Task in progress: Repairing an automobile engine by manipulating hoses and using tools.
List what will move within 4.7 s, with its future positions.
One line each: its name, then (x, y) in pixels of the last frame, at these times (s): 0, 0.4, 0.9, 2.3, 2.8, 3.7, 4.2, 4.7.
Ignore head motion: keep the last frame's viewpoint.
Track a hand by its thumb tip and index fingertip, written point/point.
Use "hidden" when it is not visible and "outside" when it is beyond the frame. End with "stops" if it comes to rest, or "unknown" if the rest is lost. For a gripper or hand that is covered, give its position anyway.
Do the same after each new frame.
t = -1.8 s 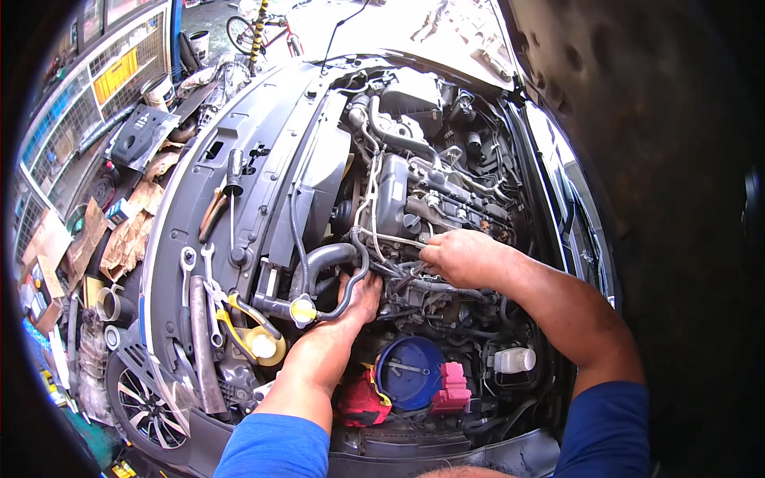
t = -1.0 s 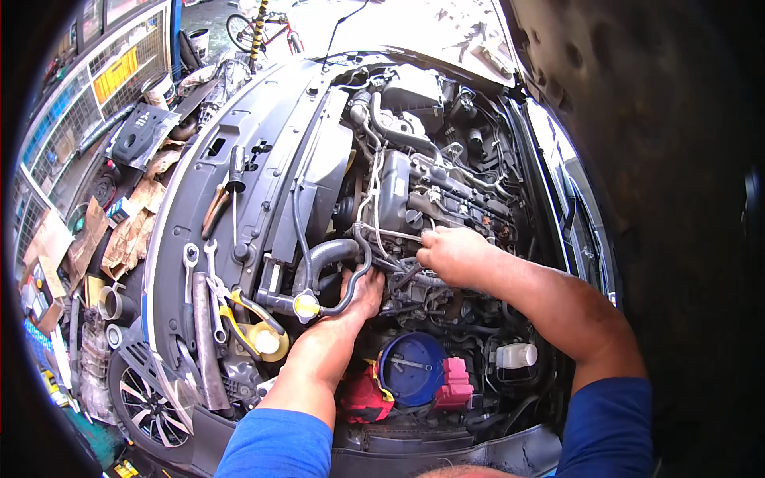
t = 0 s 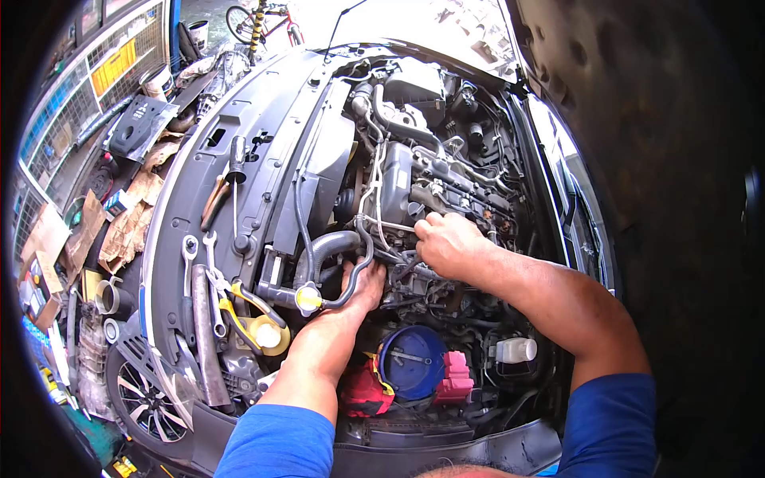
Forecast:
right hand: (433, 256)/(435, 252) (432, 259)/(437, 249) (432, 257)/(434, 250) (433, 256)/(436, 247) (435, 261)/(432, 253) (427, 213)/(419, 230) (418, 260)/(409, 252) (411, 265)/(408, 259)

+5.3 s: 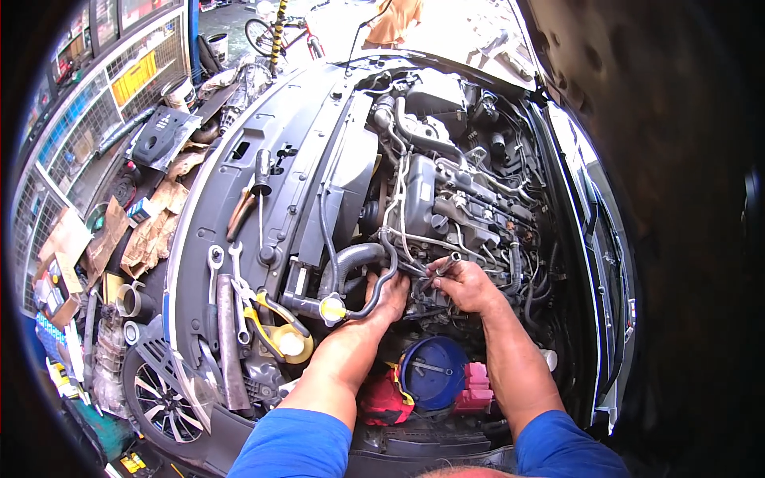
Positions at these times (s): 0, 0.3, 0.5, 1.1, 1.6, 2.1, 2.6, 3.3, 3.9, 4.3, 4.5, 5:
long steel socket extension bar: (440, 270) (446, 266) (443, 267) (445, 268) (443, 270) (456, 266) (451, 271) (457, 263) (445, 265) (454, 269) (462, 273) (494, 301)
left hand: (399, 293)/(401, 280) (398, 297)/(401, 277) (398, 296)/(400, 280) (398, 298)/(401, 278) (407, 278)/(403, 277) (411, 278)/(409, 272) (410, 279)/(402, 267) (412, 275)/(406, 267) (397, 293)/(399, 276) (392, 286)/(390, 271) (395, 323)/(391, 316) (374, 434)/(351, 415)
right hand: (434, 281)/(430, 273) (434, 272)/(441, 269) (436, 274)/(439, 267) (434, 268)/(447, 269) (451, 245)/(447, 249) (455, 259)/(452, 244) (460, 243)/(448, 237) (469, 254)/(467, 246) (436, 272)/(443, 263) (445, 275)/(453, 265) (455, 278)/(462, 265) (503, 300)/(509, 289)

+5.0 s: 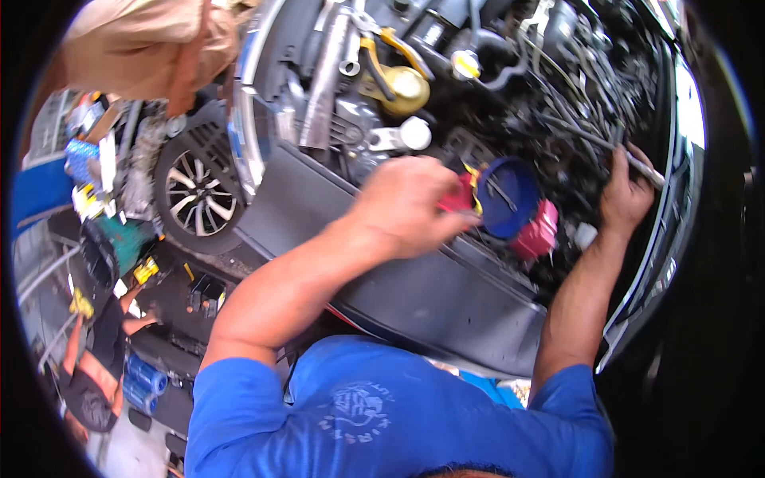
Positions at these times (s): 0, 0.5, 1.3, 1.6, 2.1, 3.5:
long steel socket extension bar: (607, 146) (441, 204) (246, 260) (250, 272) (250, 278) (262, 295)
chrome ratchet with black grip: (313, 48) (313, 48) (372, 83) (384, 64) (393, 52) (421, 28)
left hand: (467, 215)/(449, 184) (402, 230)/(406, 188) (253, 284)/(251, 269) (256, 293)/(253, 276) (259, 304)/(255, 288) (268, 310)/(267, 296)
right hand: (617, 149)/(623, 144) (463, 244)/(454, 162) (345, 41)/(359, 18) (352, 29)/(369, 13) (351, 14)/(369, 12) outside

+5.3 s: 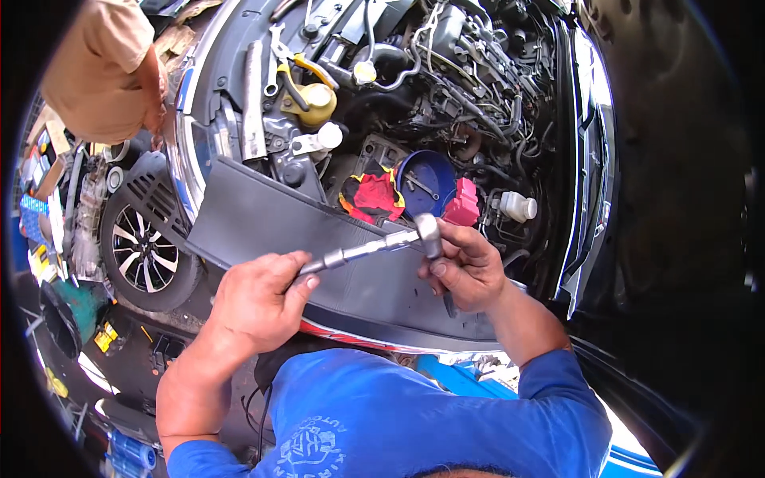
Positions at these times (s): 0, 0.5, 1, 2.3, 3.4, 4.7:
long steel socket extension bar: (329, 259) (451, 189) (497, 116) (454, 86) (461, 97) (457, 87)
chrome ratchet with black grip: (438, 263) (540, 244) (578, 152) (491, 71) (502, 86) (490, 75)
left hand: (309, 286)/(307, 268) (441, 201)/(451, 174) (463, 126)/(474, 103) (400, 112)/(413, 98) (417, 109)/(419, 100) (401, 111)/(413, 96)
right hand: (433, 274)/(427, 227) (559, 232)/(540, 205) (553, 149)/(561, 139) (484, 79)/(486, 72) (502, 93)/(496, 80) (484, 82)/(485, 72)

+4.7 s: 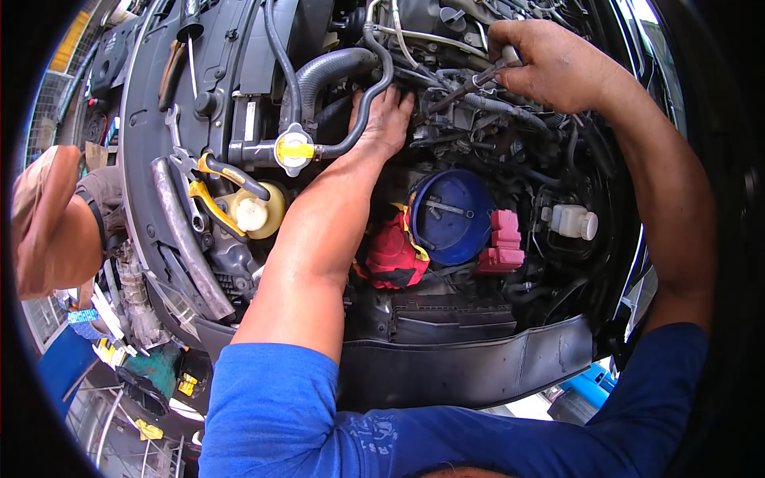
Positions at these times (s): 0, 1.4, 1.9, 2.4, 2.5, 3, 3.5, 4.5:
chrome ratchet with black grip: (512, 57) (513, 53) (515, 58) (555, 132) (550, 128) (539, 120) (523, 61) (504, 54)
left hand: (396, 118)/(407, 89) (400, 119)/(406, 90) (401, 120)/(407, 88) (399, 117)/(406, 90) (398, 117)/(405, 91) (399, 125)/(406, 92) (423, 127)/(416, 106) (416, 128)/(414, 102)
right hand: (505, 75)/(502, 52) (515, 65)/(505, 29) (512, 56)/(497, 29) (505, 71)/(517, 59) (500, 70)/(513, 53) (480, 59)/(511, 82) (517, 67)/(508, 33) (512, 69)/(503, 47)

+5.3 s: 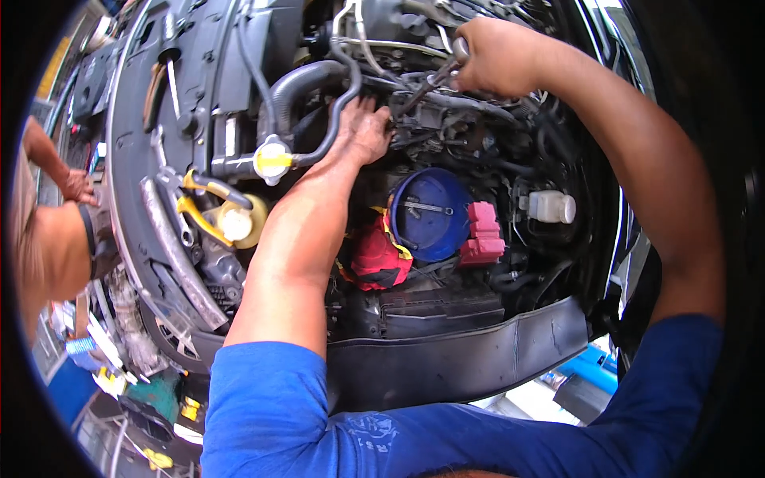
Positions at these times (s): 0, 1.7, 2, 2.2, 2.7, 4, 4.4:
long steel socket extension bar: (421, 93) hidden hidden (433, 34) (453, 72) outside hidden
chrome ratchet with black grip: (461, 50) hidden hidden hidden outside outside outside
left hand: (391, 135)/(386, 112) (283, 404)/(249, 387) (290, 414)/(263, 393) (287, 425)/(259, 408) (282, 419)/(256, 405) (375, 455)/(338, 443) (395, 461)/(373, 440)

